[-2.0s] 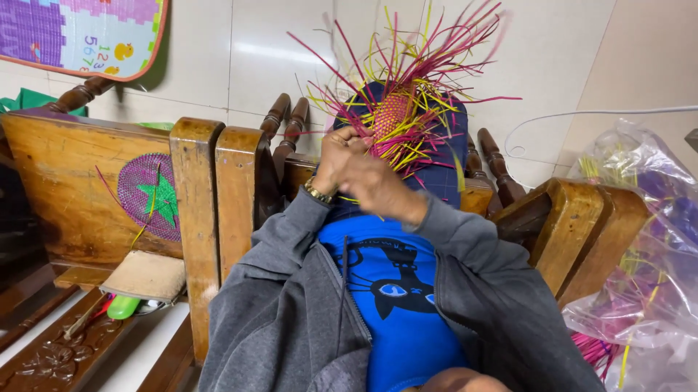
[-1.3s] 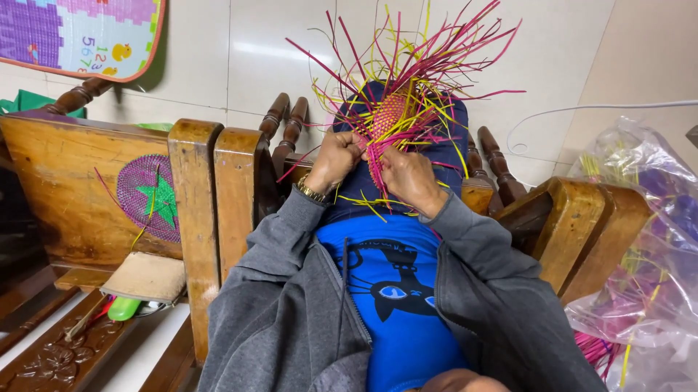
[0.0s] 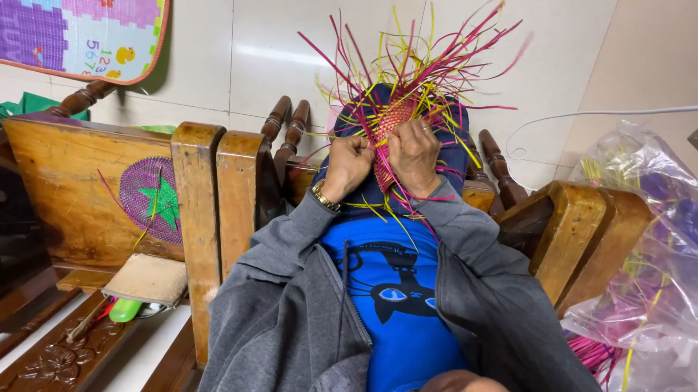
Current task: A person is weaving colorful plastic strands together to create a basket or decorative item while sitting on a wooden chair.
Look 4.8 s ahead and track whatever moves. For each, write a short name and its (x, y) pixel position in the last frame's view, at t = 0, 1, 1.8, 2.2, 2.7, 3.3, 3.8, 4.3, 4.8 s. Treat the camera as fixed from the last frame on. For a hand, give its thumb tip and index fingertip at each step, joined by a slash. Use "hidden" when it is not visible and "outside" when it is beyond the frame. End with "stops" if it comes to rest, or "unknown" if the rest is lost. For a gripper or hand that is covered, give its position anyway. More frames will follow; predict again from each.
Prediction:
left hand: (369, 148)/(375, 150) (371, 152)/(379, 153) (378, 146)/(380, 144) (377, 145)/(380, 147) (376, 149)/(387, 151) (380, 145)/(385, 139) (376, 147)/(377, 146) (377, 142)/(380, 127) (378, 144)/(379, 127)
right hand: (388, 132)/(396, 139) (379, 150)/(373, 138) (381, 144)/(378, 141) (382, 132)/(380, 131) (389, 150)/(383, 152) (388, 139)/(384, 135) (390, 145)/(383, 140) (384, 145)/(384, 145) (381, 144)/(377, 142)

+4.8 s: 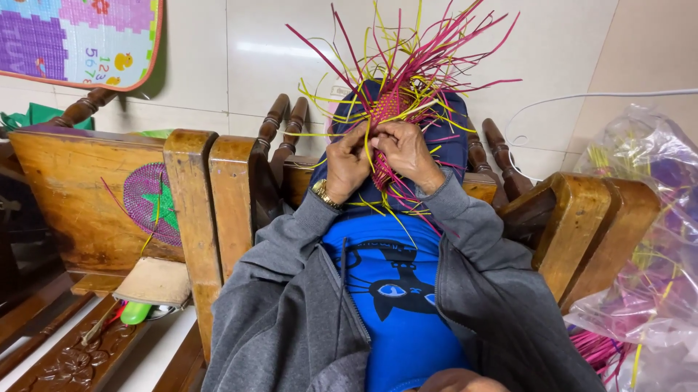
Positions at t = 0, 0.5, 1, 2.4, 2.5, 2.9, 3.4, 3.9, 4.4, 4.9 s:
left hand: (371, 142)/(370, 124) (369, 142)/(366, 132) (365, 140)/(365, 126) (361, 142)/(365, 147) (361, 142)/(364, 146) (361, 140)/(366, 145) (354, 133)/(359, 143) (355, 135)/(360, 142) (360, 133)/(364, 140) (363, 133)/(369, 142)
right hand: (373, 142)/(370, 140) (379, 138)/(372, 135) (371, 139)/(369, 130) (387, 142)/(376, 134) (386, 148)/(371, 130) (365, 142)/(362, 141) (378, 149)/(363, 155) (377, 125)/(380, 132) (382, 121)/(383, 129) (377, 125)/(381, 133)

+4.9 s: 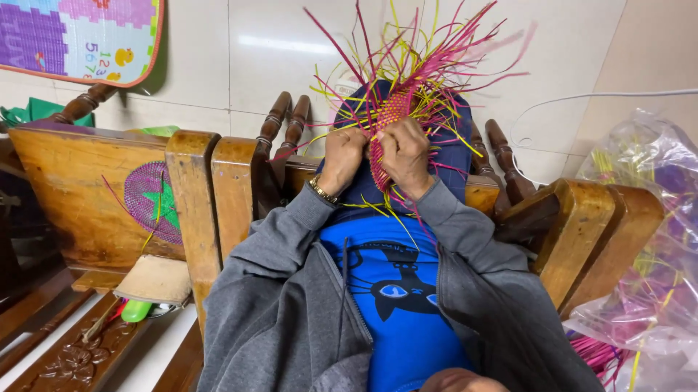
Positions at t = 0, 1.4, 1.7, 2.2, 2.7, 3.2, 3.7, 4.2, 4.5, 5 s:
left hand: (367, 136)/(372, 145) (366, 147)/(374, 145) (373, 141)/(374, 143) (371, 144)/(376, 140) (370, 137)/(372, 140) (368, 140)/(371, 138) (378, 133)/(377, 137) (381, 141)/(390, 137) (369, 136)/(367, 131) (368, 131)/(369, 136)
right hand: (382, 130)/(386, 138) (375, 146)/(372, 144) (378, 130)/(377, 134) (379, 136)/(373, 135) (387, 157)/(394, 155) (380, 134)/(374, 140) (387, 155)/(381, 160) (382, 143)/(373, 130) (388, 136)/(381, 126) (371, 135)/(366, 139)

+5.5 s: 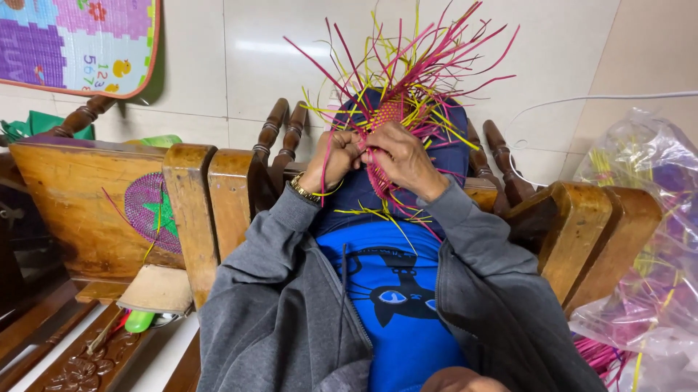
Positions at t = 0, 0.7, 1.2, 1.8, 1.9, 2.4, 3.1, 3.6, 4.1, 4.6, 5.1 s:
left hand: (363, 145)/(368, 150) (354, 134)/(357, 144) (365, 145)/(372, 145) (366, 144)/(373, 145) (367, 144)/(374, 145) (370, 145)/(379, 146) (367, 140)/(375, 139) stops
right hand: (368, 150)/(362, 144) (362, 141)/(363, 141) (381, 130)/(385, 133) (367, 139)/(369, 132) (370, 138)/(370, 134) (386, 133)/(381, 133) (380, 143)/(372, 146) (379, 136)/(373, 138) (378, 137)/(375, 134) (387, 158)/(397, 151) (379, 131)/(376, 138)

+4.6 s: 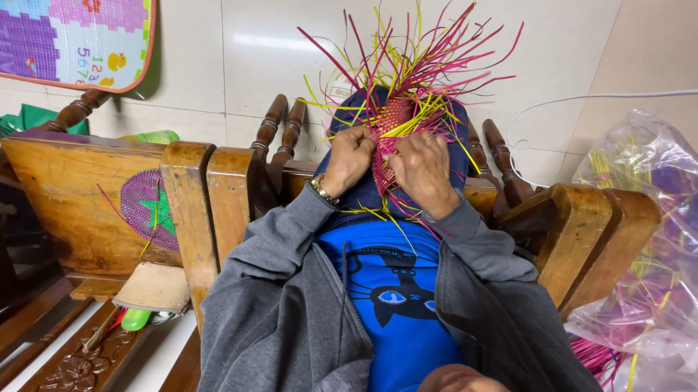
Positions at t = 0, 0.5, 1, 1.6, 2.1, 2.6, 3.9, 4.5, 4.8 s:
left hand: (369, 138)/(377, 142) (375, 138)/(380, 138) (385, 137)/(385, 132) (373, 138)/(383, 128) (370, 135)/(368, 130) (374, 136)/(370, 131) (371, 139)/(375, 143) (357, 127)/(357, 135) (364, 128)/(370, 141)
right hand: (387, 156)/(396, 150) (380, 130)/(376, 136) (387, 156)/(382, 161) (381, 138)/(374, 126) (383, 131)/(373, 126) (381, 139)/(382, 141) (376, 124)/(377, 127) (365, 134)/(366, 133) (383, 118)/(393, 122)

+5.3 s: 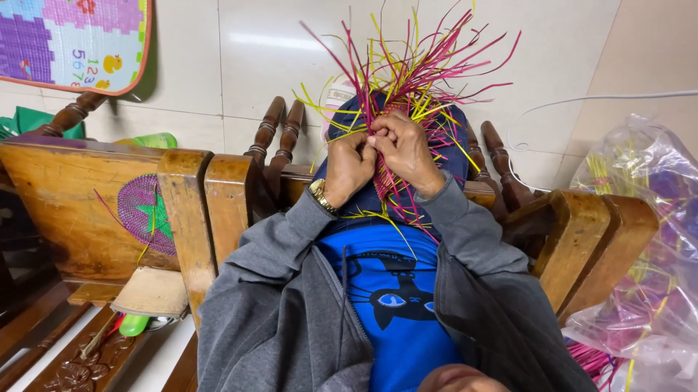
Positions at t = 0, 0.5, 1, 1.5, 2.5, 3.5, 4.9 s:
pink and yellow woven strand piece: (393, 113) (389, 121) (388, 120) (393, 118) (392, 120) (394, 121) (391, 128)
right hand: (370, 137)/(372, 130) (392, 128)/(386, 128) (395, 129)/(385, 129) (375, 141)/(372, 137) (383, 147)/(379, 152) (379, 172)/(379, 176) (379, 183)/(375, 183)

